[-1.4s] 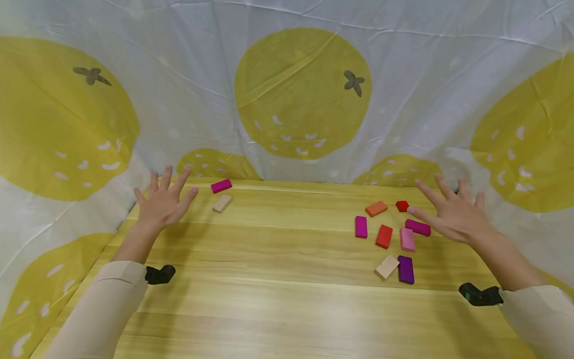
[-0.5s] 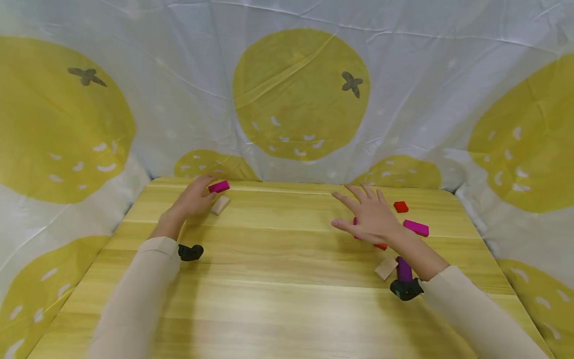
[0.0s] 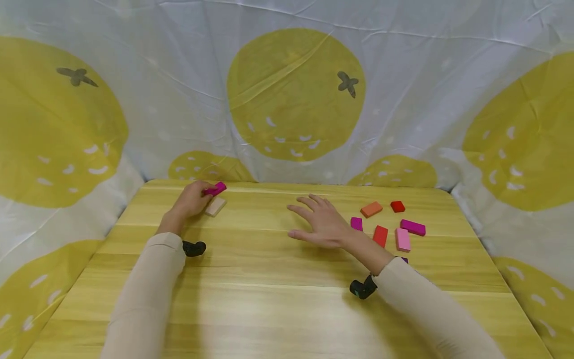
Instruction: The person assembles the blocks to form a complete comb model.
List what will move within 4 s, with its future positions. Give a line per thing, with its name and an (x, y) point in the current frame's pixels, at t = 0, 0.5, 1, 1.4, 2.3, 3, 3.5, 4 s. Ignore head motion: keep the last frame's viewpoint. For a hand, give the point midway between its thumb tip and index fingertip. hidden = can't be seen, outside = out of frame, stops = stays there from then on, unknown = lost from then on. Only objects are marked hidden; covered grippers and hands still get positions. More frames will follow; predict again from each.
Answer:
magenta rectangular block: (217, 188) (216, 191) (217, 192) (219, 193) (235, 188) (265, 191) (277, 197) (288, 198)
natural wood block: (215, 206) (215, 206) (215, 206) (221, 208) (257, 203) (281, 207) (294, 212) (299, 218)
left hand: (207, 192) (207, 190) (212, 192) (213, 195) (230, 189) (261, 193) (274, 198) (285, 199)
right hand: (282, 220) (243, 219) (218, 212) (216, 211) (253, 205) (276, 207) (290, 212) (295, 218)

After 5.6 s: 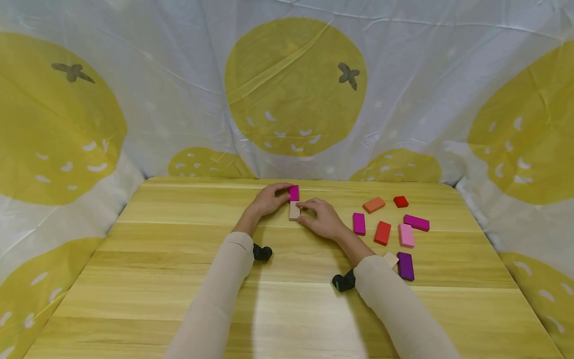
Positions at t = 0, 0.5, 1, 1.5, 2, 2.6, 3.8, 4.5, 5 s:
magenta rectangular block: (359, 223) (359, 223) (359, 223) (359, 223) (359, 223) (359, 223) (329, 224) (301, 229) (300, 231)
right hand: (291, 211) (291, 211) (292, 211) (293, 210) (307, 204) (344, 215) (321, 225) (291, 232) (297, 233)

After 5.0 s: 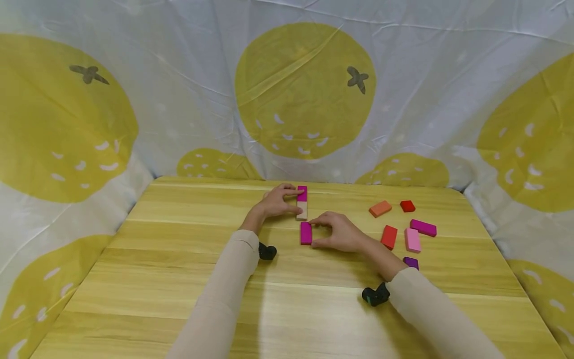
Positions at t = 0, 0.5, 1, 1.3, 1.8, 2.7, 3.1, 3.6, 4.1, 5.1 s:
right hand: (303, 234) (300, 233) (299, 231) (299, 231) (307, 230) (352, 225) (375, 221) (397, 207) (405, 204) (393, 207)

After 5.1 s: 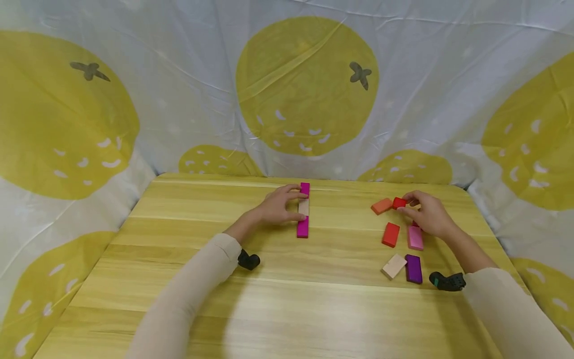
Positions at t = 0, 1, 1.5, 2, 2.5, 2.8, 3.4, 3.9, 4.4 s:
small red square block: (399, 203) (342, 223) (318, 236) (310, 243) (307, 243) (307, 243) (303, 241) stops
right hand: (395, 205) (338, 225) (313, 237) (304, 244) stops

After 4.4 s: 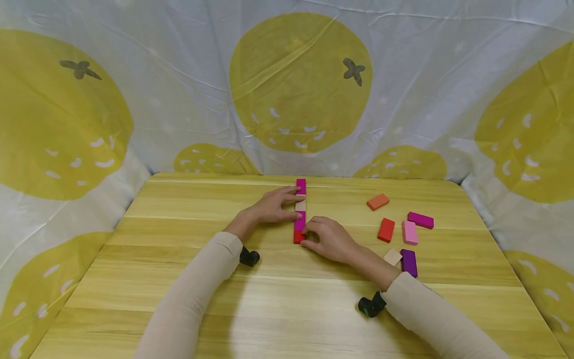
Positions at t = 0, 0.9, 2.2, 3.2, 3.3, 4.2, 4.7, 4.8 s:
red rectangular block: (386, 229) (386, 229) (384, 228) (363, 229) (357, 230) (315, 249) (302, 258) (301, 258)
right hand: (296, 242) (328, 232) (377, 229) (357, 229) (352, 231) (306, 251) (293, 261) (292, 261)

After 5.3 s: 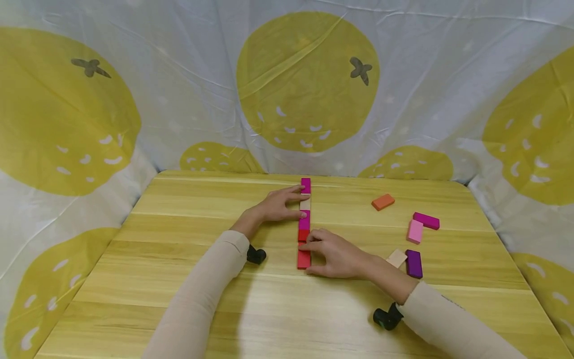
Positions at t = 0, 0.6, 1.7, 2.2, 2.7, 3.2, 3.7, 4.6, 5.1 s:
natural wood block: (396, 259) (396, 259) hidden hidden (395, 260) (393, 256) (372, 257) (323, 277) (308, 283)
right hand: (295, 261) (295, 259) (337, 247) (366, 253) (380, 262) (383, 260) (362, 259) (313, 279) (299, 288)

